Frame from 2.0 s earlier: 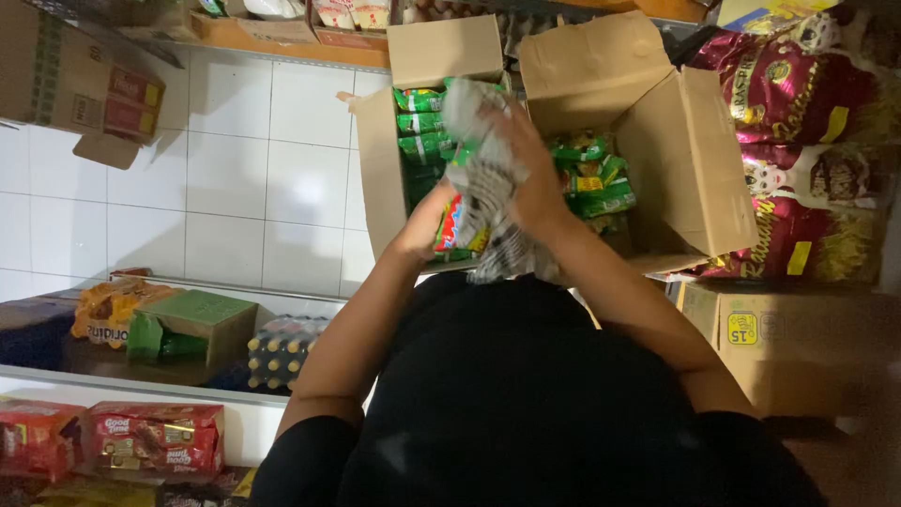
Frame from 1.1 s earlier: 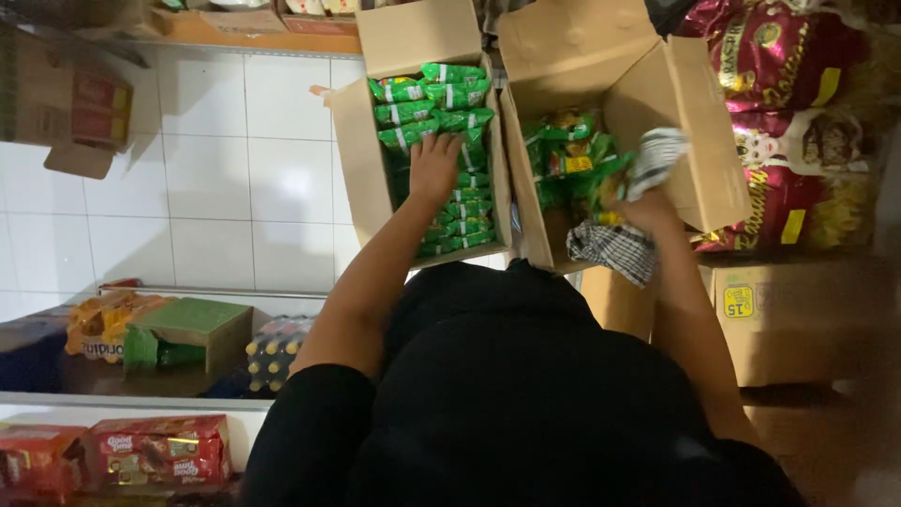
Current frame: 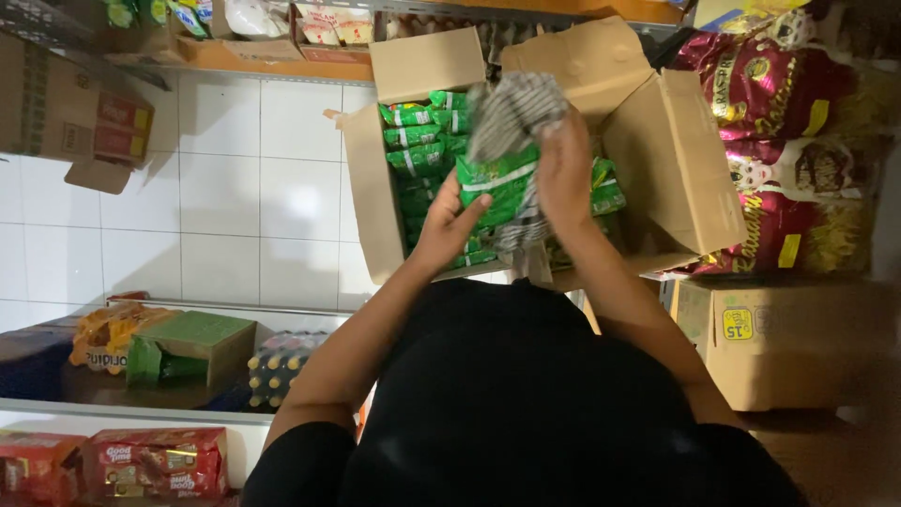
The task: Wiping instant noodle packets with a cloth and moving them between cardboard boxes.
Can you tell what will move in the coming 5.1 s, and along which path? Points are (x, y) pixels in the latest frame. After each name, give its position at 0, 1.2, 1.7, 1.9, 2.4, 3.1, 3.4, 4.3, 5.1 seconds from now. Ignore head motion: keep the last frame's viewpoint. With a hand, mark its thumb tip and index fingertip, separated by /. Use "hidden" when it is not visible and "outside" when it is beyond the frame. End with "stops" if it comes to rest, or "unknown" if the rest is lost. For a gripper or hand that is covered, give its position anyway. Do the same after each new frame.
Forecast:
black-and-white checkered cloth: (515, 141) (558, 220) (653, 219) (618, 236) (618, 179) (545, 171) (567, 184) (537, 245) (601, 232)
green instant noodle packet: (498, 183) (494, 194) (619, 166) (602, 192) hidden hidden hidden hidden hidden
green instant noodle packet: (476, 140) (476, 140) (476, 140) (476, 140) (473, 143) (504, 173) (487, 158) (472, 179) (590, 183)
left hand: (489, 196)/(486, 164) (471, 187)/(488, 166) (447, 166)/(439, 130) (426, 171)/(425, 144) (435, 170)/(437, 165) (456, 167)/(464, 173) (456, 163)/(465, 149) (442, 178)/(475, 178) (459, 164)/(463, 149)
right hand: (545, 132)/(552, 109) (555, 164)/(543, 171) (628, 197)/(664, 219) (601, 223)/(627, 221) (619, 151)/(620, 150) (557, 143)/(546, 129) (500, 202)/(517, 162) (522, 203)/(515, 205) (624, 200)/(623, 215)

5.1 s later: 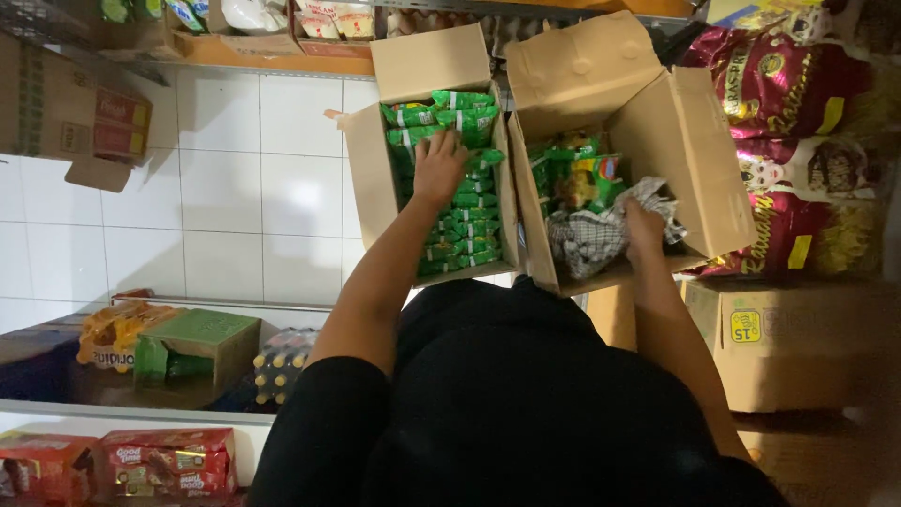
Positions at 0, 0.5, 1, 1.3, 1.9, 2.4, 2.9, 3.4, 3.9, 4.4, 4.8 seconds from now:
black-and-white checkered cloth: (602, 232) (516, 163) (553, 206) (540, 216) (565, 219) (655, 207) (630, 176) (561, 137) (510, 215) (570, 183) (584, 249)
green instant noodle packet: (591, 183) (605, 198) hidden hidden hidden hidden hidden hidden hidden hidden hidden
green instant noodle packet: (476, 159) (489, 163) (510, 169) (491, 160) (520, 225) (598, 206) hidden hidden hidden hidden hidden
green instant noodle packet: (410, 137) (410, 137) (410, 137) (410, 137) (410, 137) (408, 136) (464, 155) (499, 185) (490, 146) (501, 214) (577, 174)
left hand: (458, 164)/(463, 149) (486, 175)/(481, 174) (457, 169)/(458, 172) (465, 170)/(482, 148) (510, 217)/(520, 195) (419, 151)/(420, 135) (449, 163)/(447, 151) (485, 188)/(490, 159) (458, 156)/(514, 178) (491, 214)/(506, 197) (513, 145)/(491, 107)
right hand: (625, 201)/(624, 215) (483, 185)/(494, 157) (574, 143)/(534, 148) (504, 228)/(512, 185) (560, 194)/(547, 185) (623, 199)/(640, 210) (624, 165)/(615, 175) (534, 127)/(526, 136) (476, 238)/(475, 193) (557, 161)/(554, 166) (592, 197)/(588, 190)

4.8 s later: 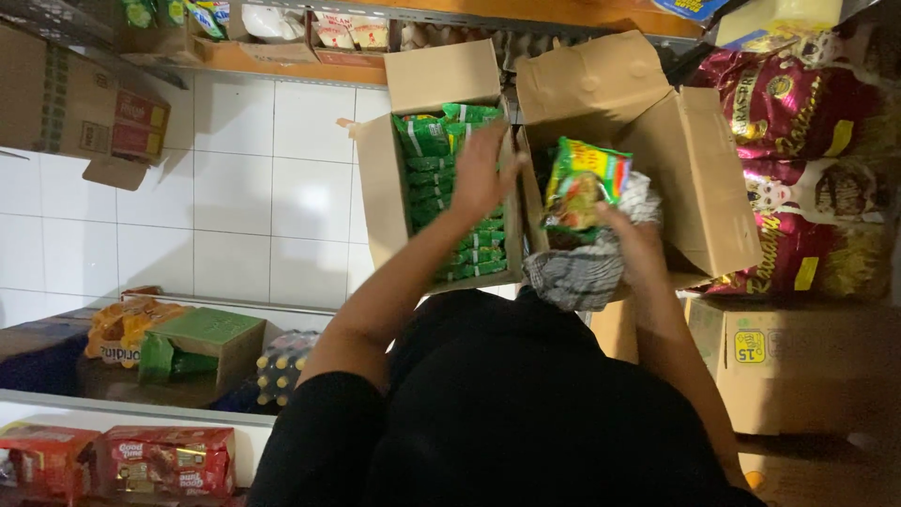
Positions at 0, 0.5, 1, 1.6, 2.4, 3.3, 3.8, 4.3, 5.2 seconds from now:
black-and-white checkered cloth: (591, 261) (652, 220) (525, 140) (568, 189) (570, 278) (633, 196) (548, 128) (546, 200) (583, 252)
green instant noodle packet: (586, 186) (603, 199) hidden hidden hidden hidden hidden hidden hidden
green instant noodle packet: (466, 135) (484, 150) (515, 182) (494, 149) (547, 199) (586, 185) hidden hidden hidden
green instant noodle packet: (421, 135) (421, 135) (421, 135) (421, 135) (421, 135) (439, 144) (503, 193) (497, 153) (569, 195)
left hand: (524, 156)/(503, 119) (468, 160)/(472, 152) (500, 188)/(493, 192) (469, 160)/(519, 172) (545, 198)/(541, 180) (444, 153)/(430, 144) (486, 191)/(471, 193) (464, 159)/(507, 163) (499, 163)/(496, 135)
right hand: (600, 209)/(596, 202) (628, 225)/(643, 228) (506, 186)/(522, 155) (514, 226)/(540, 190) (571, 224)/(562, 210) (636, 193)/(646, 201) (534, 161)/(555, 120) (511, 218)/(538, 183) (591, 197)/(589, 177)

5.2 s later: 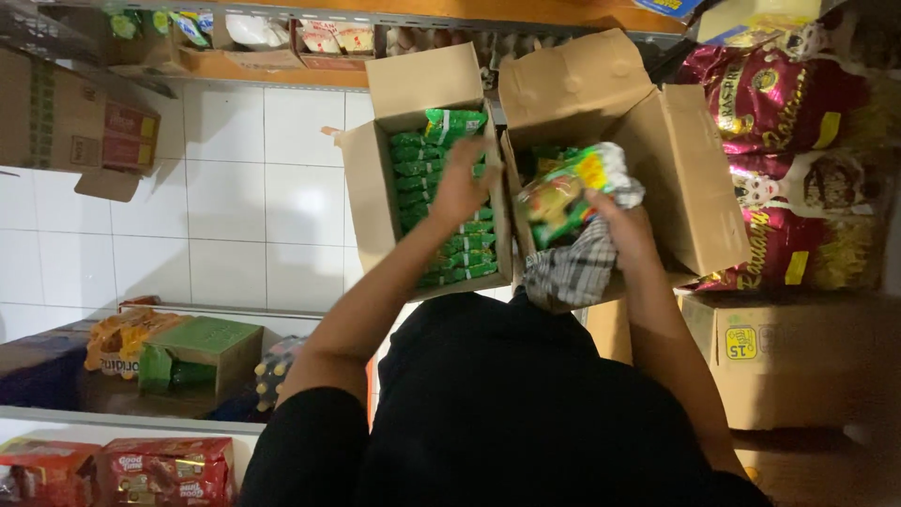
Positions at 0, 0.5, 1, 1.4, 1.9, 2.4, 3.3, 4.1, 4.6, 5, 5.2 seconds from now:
black-and-white checkered cloth: (580, 253) (594, 213) (543, 157) (566, 154) (512, 189) (583, 190) (592, 181) (568, 186) (606, 145) (540, 113) (555, 147)
green instant noodle packet: (563, 197) (596, 173) (610, 169) (610, 169) (610, 169) hidden hidden hidden hidden hidden hidden
green instant noodle packet: (455, 127) (455, 128) (489, 161) (515, 179) (524, 202) (533, 223) (588, 129) (588, 129) hidden hidden hidden
green instant noodle packet: hidden hidden hidden hidden hidden hidden hidden (472, 236) (471, 194) (488, 156) (508, 162)
left hand: (492, 166)/(488, 139) (444, 150)/(449, 136) (472, 175)/(467, 184) (473, 188)/(468, 197) (473, 186)/(487, 180) (528, 216)/(526, 176) (475, 244)/(477, 240) (468, 240)/(466, 241) (453, 198)/(444, 201) (469, 189)/(459, 190) (460, 174)/(451, 178)
right hand: (586, 198)/(583, 177) (621, 185)/(613, 183) (514, 193)/(546, 172) (569, 143)/(553, 145) (489, 258)/(491, 217) (558, 213)/(556, 168) (597, 209)/(609, 191) (569, 210)/(574, 187) (595, 148)/(587, 131) (519, 128)/(527, 114) (565, 122)/(540, 124)

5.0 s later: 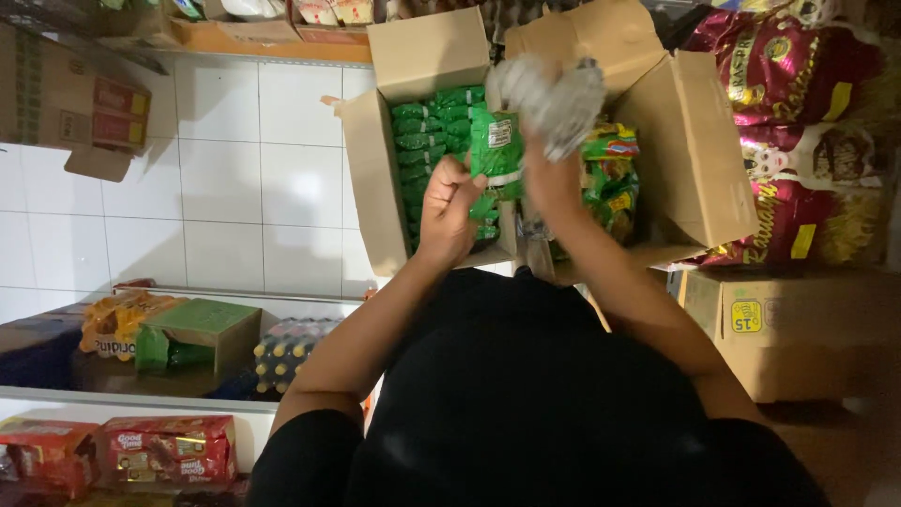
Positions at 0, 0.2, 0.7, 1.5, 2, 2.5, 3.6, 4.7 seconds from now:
black-and-white checkered cloth: (552, 106) (566, 140) (532, 207) (652, 138) (595, 148) (600, 149) (563, 111) (608, 112)
green instant noodle packet: (497, 149) (518, 156) (495, 152) (602, 182) (594, 101) (594, 101) hidden hidden
green instant noodle packet: hidden hidden hidden hidden hidden (478, 222) (503, 175) (525, 171)
left hand: (478, 184)/(467, 185) (469, 168)/(460, 172) (477, 171)/(494, 155) (436, 173)/(434, 171) (457, 217)/(461, 211) (473, 220)/(473, 212) (481, 196)/(472, 193) (490, 147)/(519, 162)
right hand: (529, 121)/(537, 106) (577, 115)/(550, 116) (460, 210)/(462, 167) (611, 167)/(628, 137) (587, 182)/(594, 162) (582, 174)/(592, 155) (537, 136)/(538, 117) (561, 154)/(563, 121)

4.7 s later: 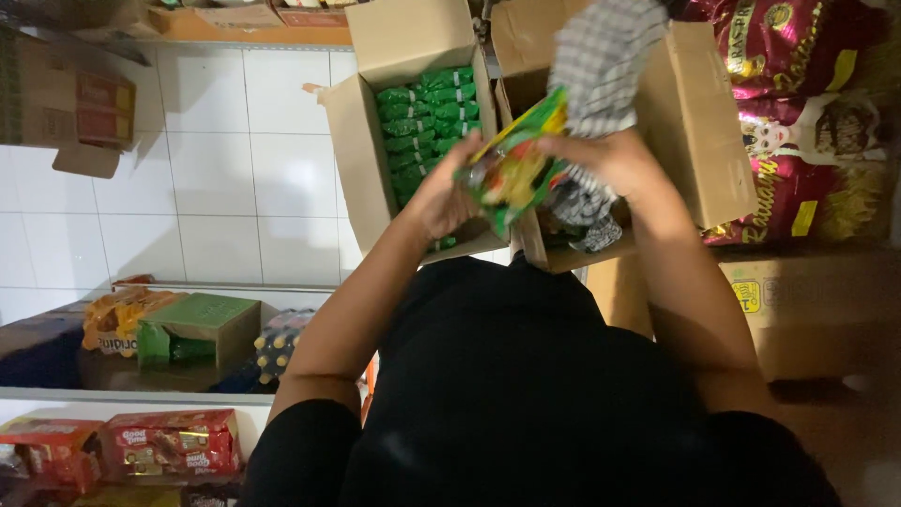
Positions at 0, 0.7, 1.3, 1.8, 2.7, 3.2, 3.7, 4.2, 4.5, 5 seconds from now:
black-and-white checkered cloth: (598, 99) (628, 123) (671, 120) (539, 102) (543, 130) (656, 104) (625, 125) (648, 116) (650, 116) (565, 120)
green instant noodle packet: (515, 162) (566, 121) (562, 116) hidden hidden hidden hidden hidden hidden hidden
green instant noodle packet: hidden (469, 195) (467, 196) (490, 172) (485, 196) (567, 134) (572, 92) (565, 66) (565, 66) hidden
green instant noodle packet: hidden hidden hidden hidden hidden hidden (464, 180) (470, 159) (468, 158) (482, 136)
left hand: (477, 139)/(509, 153) (445, 221)/(444, 216) (445, 208)/(444, 208) (468, 161)/(456, 168) (480, 159)/(508, 172) (483, 117)/(496, 125) (428, 155)/(424, 143) (461, 179)/(463, 172) (460, 177)/(460, 171) (445, 151)/(438, 153)
right hand: (550, 144)/(552, 109) (598, 125)/(615, 110) (626, 140)/(637, 115) (500, 133)/(490, 128) (500, 126)/(499, 76) (601, 127)/(607, 98) (593, 111)/(595, 128) (608, 125)/(618, 100) (606, 129)/(619, 105) (533, 150)/(534, 107)

